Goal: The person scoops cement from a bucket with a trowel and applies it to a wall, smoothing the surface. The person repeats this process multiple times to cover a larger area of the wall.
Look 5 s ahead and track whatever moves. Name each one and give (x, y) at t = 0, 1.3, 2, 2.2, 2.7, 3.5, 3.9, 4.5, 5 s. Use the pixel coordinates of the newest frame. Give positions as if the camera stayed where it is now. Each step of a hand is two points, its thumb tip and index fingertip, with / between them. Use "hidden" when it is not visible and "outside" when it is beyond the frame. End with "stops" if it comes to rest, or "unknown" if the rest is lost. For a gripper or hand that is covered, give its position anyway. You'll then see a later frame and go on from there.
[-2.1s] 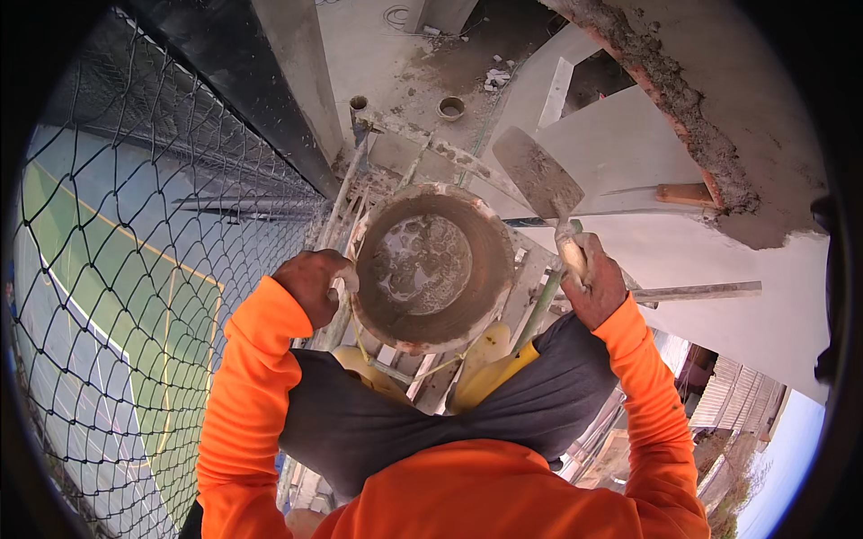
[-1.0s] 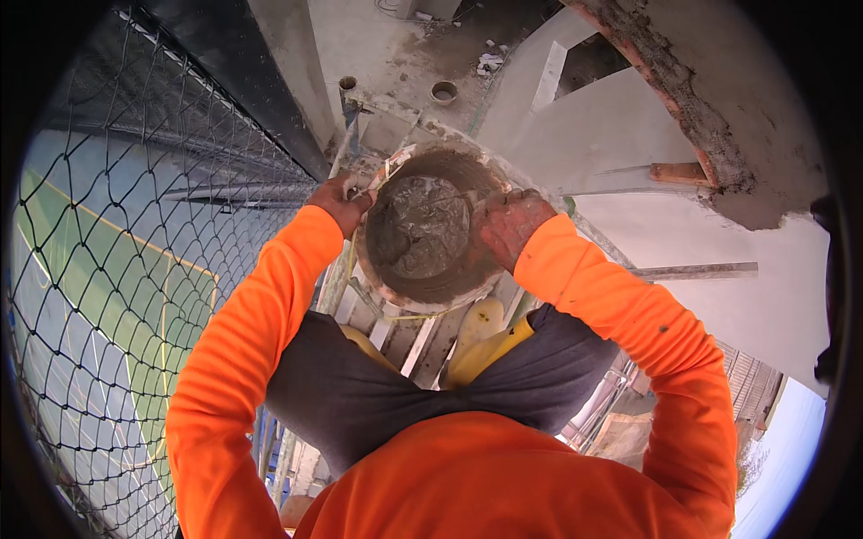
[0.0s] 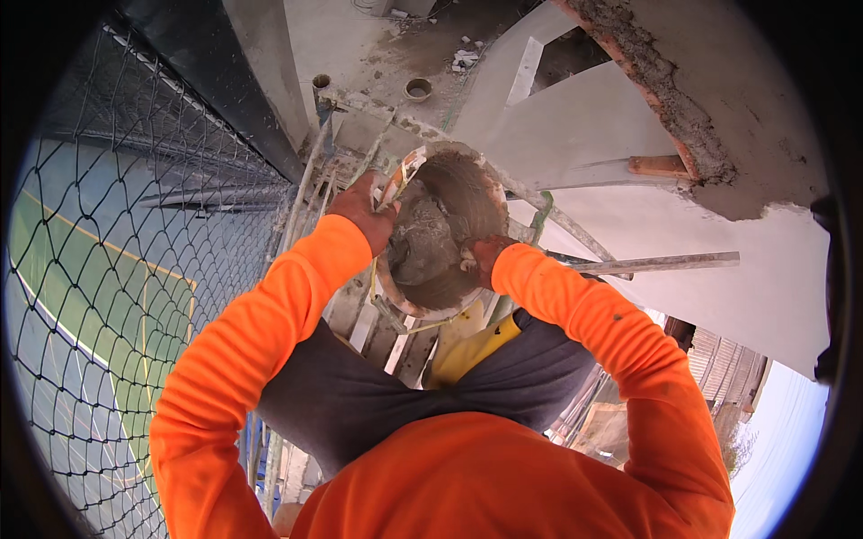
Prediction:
steel trowel with wooden handle: (438, 253) (427, 263) (403, 236) (447, 235) (426, 260) (458, 190) (438, 254) (436, 220) (420, 267)
left hand: (394, 205)/(368, 175) (386, 210)/(359, 184) (371, 192)/(348, 171) (376, 195)/(358, 175) (389, 199)/(365, 179) (396, 202)/(377, 173) (386, 201)/(366, 171) (369, 196)/(362, 173) (383, 193)/(378, 168)
right hand: (472, 270)/(471, 251) (433, 301)/(436, 279) (448, 279)/(437, 260) (494, 260)/(485, 243) (476, 279)/(469, 267) (486, 234)/(480, 210) (484, 294)/(473, 270) (483, 257)/(476, 241) (475, 273)/(462, 265)

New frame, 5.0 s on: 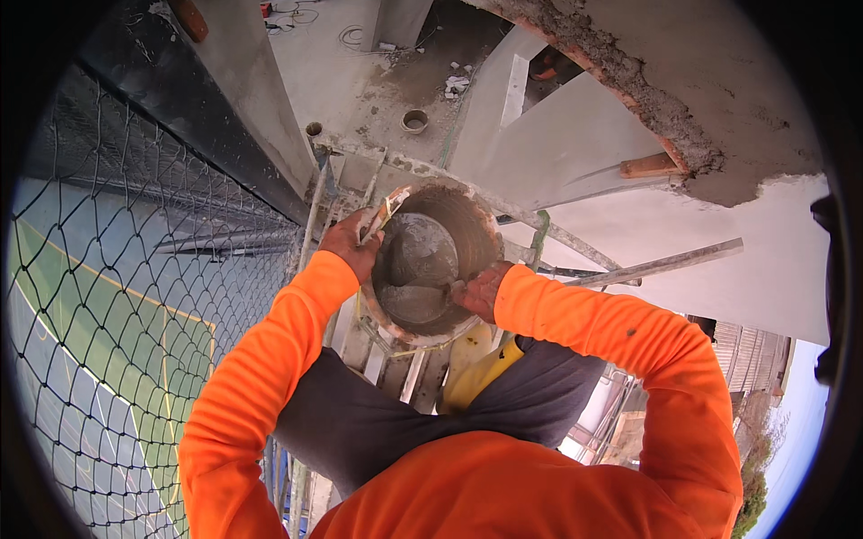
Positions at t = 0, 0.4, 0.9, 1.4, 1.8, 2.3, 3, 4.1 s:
round cement bucket with yellow handle: (433, 263) (438, 264) (434, 265) (432, 261) (408, 233) (409, 237) (403, 261) (482, 316)
steel trowel with wooden handle: (422, 300) (451, 233) (438, 280) (440, 266) (431, 240) (441, 235) (434, 279) (449, 384)
left hand: (379, 234)/(372, 211) (394, 240)/(384, 218) (376, 234)/(365, 216) (377, 233)/(370, 213) (347, 232)/(345, 215) (324, 254)/(317, 242) (392, 337)/(381, 343) (400, 438)/(401, 413)
right hand: (475, 301)/(463, 294) (479, 261)/(477, 255) (479, 309)/(466, 292) (466, 307)/(464, 293) (456, 274)/(456, 268) (461, 267)/(466, 243) (449, 316)/(447, 305) (530, 402)/(514, 361)

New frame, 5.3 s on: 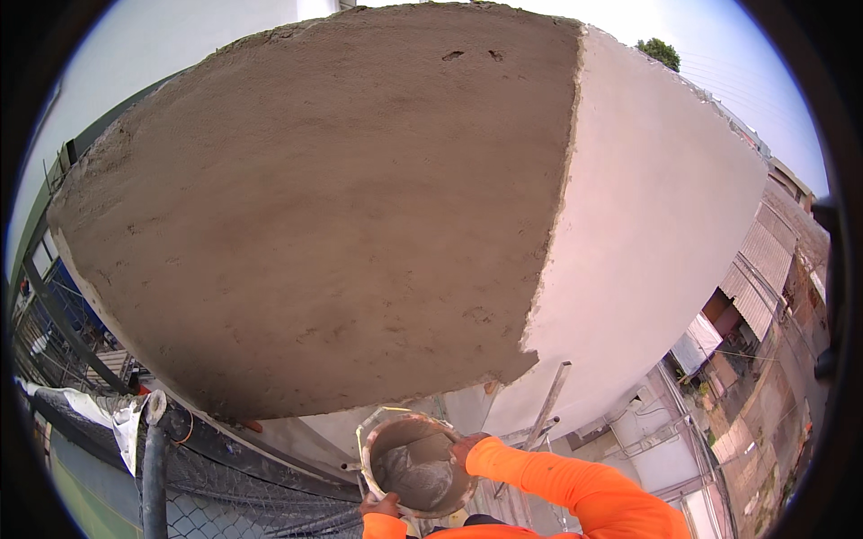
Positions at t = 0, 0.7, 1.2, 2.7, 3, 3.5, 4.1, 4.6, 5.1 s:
round cement bucket with yellow handle: (418, 465) (410, 460) (391, 467) (402, 461) (406, 461) (401, 453) (408, 459) (415, 464) (452, 468)
steel trowel with wooden handle: (434, 447) (401, 481) (394, 494) (405, 479) (413, 481) (647, 259) (427, 338) (420, 477) (476, 461)
left hand: (393, 497)/(390, 496) (383, 485)/(381, 484) (365, 494)/(362, 488) (368, 481)/(366, 477) (371, 477)/(367, 473) (375, 473)/(372, 472) (380, 481)/(377, 478) (384, 487)/(379, 476) (419, 486)/(417, 482)
right hand: (457, 467)/(457, 457) (420, 497)/(423, 484) (409, 503)/(413, 496) (414, 504)/(425, 505) (420, 501)/(427, 510) (597, 328)/(602, 310) (434, 398)/(443, 377) (426, 494)/(436, 496) (479, 488)/(489, 481)

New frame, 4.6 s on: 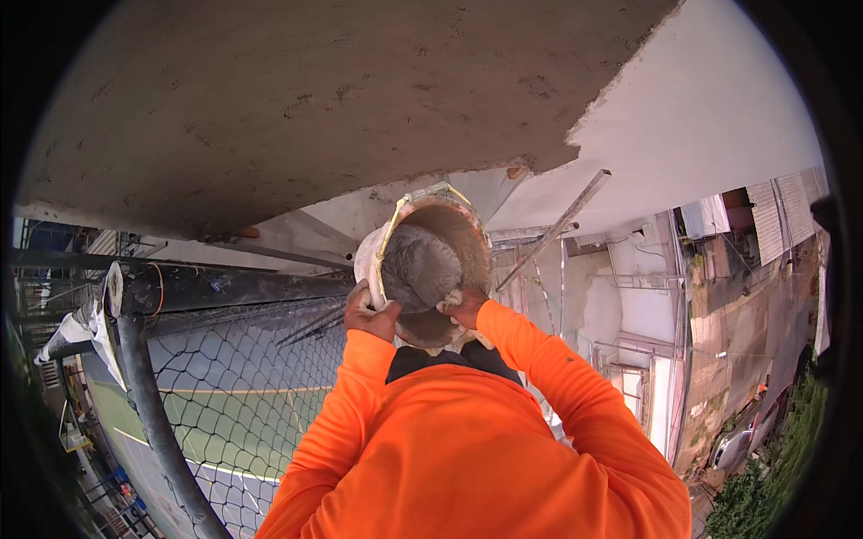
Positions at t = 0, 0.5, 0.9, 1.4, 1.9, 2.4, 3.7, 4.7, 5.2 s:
round cement bucket with yellow handle: (426, 269) (476, 278) (490, 269) (435, 268) (376, 288) (416, 281) (423, 276) (456, 275) (404, 280)
steel trowel with wooden handle: (431, 286) (499, 270) (503, 285) (782, 118) (305, 1) (441, 280) hidden (467, 293) (768, 216)
left hand: (388, 304)/(382, 290) (433, 303)/(430, 298) (445, 295)/(443, 291) (401, 294)/(397, 296) (352, 320)/(348, 318) (389, 309)/(370, 303) (392, 305)/(387, 301) (409, 295)/(407, 289) (367, 302)/(364, 300)
right hand: (438, 309)/(448, 310) (499, 305)/(510, 297) (518, 322)/(523, 329) (732, 181)/(715, 151) (332, 107)/(359, 72) (440, 309)/(454, 303) unknown

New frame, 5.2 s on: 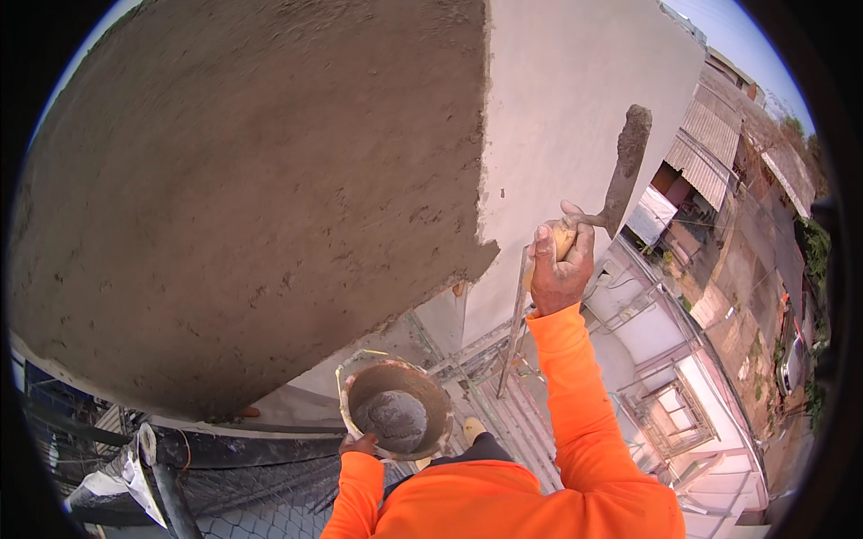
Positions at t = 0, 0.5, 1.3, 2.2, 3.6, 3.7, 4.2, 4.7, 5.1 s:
round cement bucket with yellow handle: (395, 410) (392, 409) (432, 395) (380, 413) (388, 408) (387, 408) (407, 395) (440, 386) (415, 401)
steel trowel with wooden handle: (618, 193) (447, 412) (448, 397) (408, 139) (504, 167) (472, 97) (441, 398) (445, 393) (512, 321)
left hand: (371, 436)/(368, 436) (368, 438)/(365, 436) (401, 418)/(398, 417) (352, 441)/(348, 436) (361, 430)/(356, 429) (360, 432)/(353, 431) (377, 421)/(374, 416) (401, 406)/(399, 401) (381, 423)/(376, 417)
right hand: (542, 237)/(557, 219) (448, 422)/(451, 407) (462, 420)/(463, 430) (371, 216)/(378, 200) (463, 177)/(472, 180) (424, 144)/(436, 140) (446, 424)/(457, 417) (459, 426)/(464, 428) (492, 365)/(492, 360)

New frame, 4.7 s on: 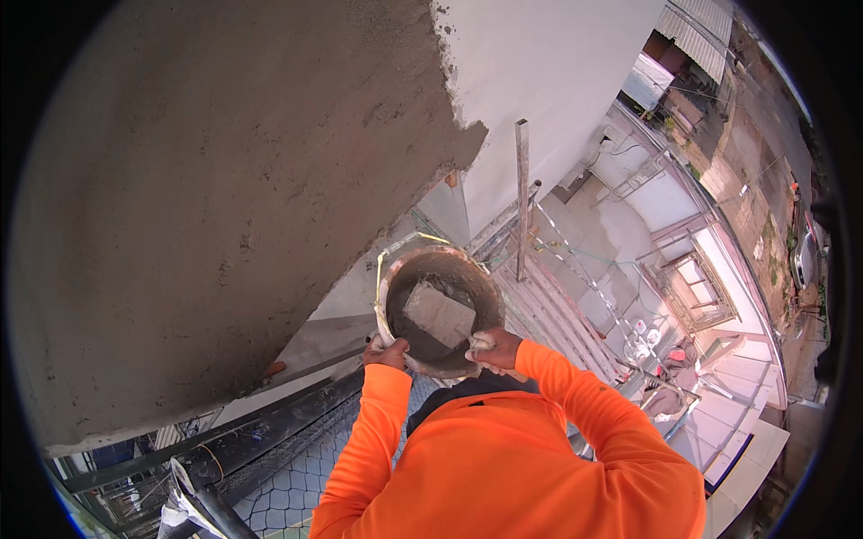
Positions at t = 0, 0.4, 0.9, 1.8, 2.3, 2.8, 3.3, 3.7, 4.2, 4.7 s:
round cement bucket with yellow handle: (440, 310) (418, 329) (389, 361) (443, 308) (414, 343) (388, 358) (422, 335) (421, 320) (405, 339) (423, 321)
steel trowel with wooden handle: (446, 318) (508, 223) (357, 134) (458, 310) (530, 212) (362, 243) (437, 329) (461, 287) (415, 74) (454, 310)
left hand: (402, 343)/(398, 336) (387, 363)/(381, 356) (368, 380)/(361, 375) (411, 344)/(408, 338) (389, 376)/(384, 371) (376, 387)/(372, 382) (392, 373)/(386, 363) (393, 352)/(391, 348) (379, 371)/(375, 368) (398, 360)/(391, 352)
right hand: (467, 356)/(475, 354) (492, 281)/(491, 274) (341, 205)/(352, 194) (477, 341)/(484, 329) (473, 231)/(481, 228) (373, 316)/(378, 299) (446, 359)/(459, 352) (473, 323)/(471, 328) (380, 134)/(395, 129) (471, 344)/(479, 328)

